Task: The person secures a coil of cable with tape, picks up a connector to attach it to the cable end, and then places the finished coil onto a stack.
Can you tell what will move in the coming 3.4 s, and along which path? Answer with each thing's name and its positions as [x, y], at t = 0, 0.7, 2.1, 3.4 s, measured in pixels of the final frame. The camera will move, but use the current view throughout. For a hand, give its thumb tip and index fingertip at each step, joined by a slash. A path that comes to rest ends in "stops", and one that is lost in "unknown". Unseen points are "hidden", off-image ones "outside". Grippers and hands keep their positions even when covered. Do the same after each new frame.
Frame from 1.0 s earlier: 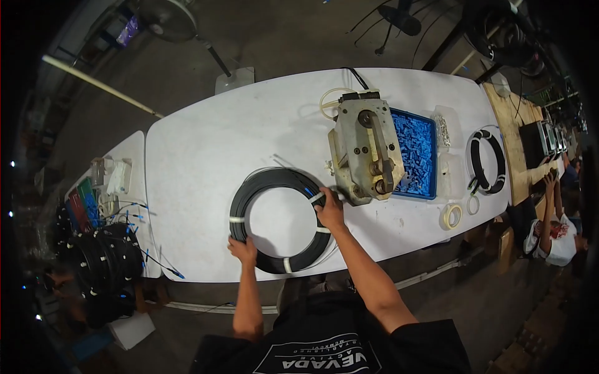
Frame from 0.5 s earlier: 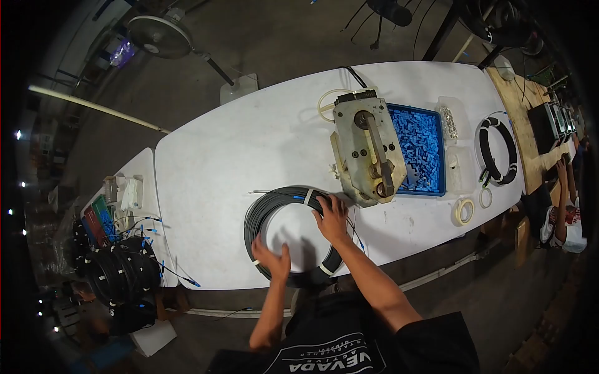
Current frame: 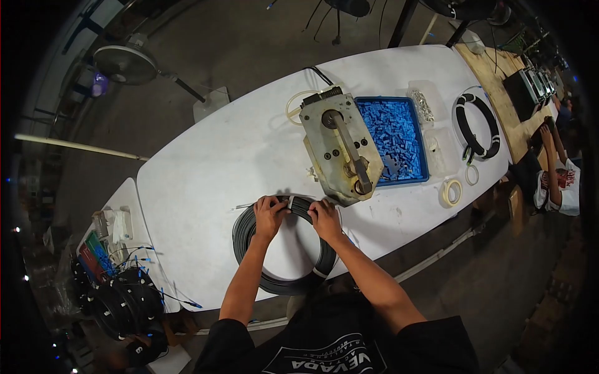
left hand: [288, 213]/[287, 203] [301, 216]/[301, 197] [344, 222]/[349, 206] [352, 216]/[353, 207]
right hand: [309, 213]/[312, 209] [336, 220]/[340, 208] [350, 214]/[351, 210] [362, 203]/[362, 198]

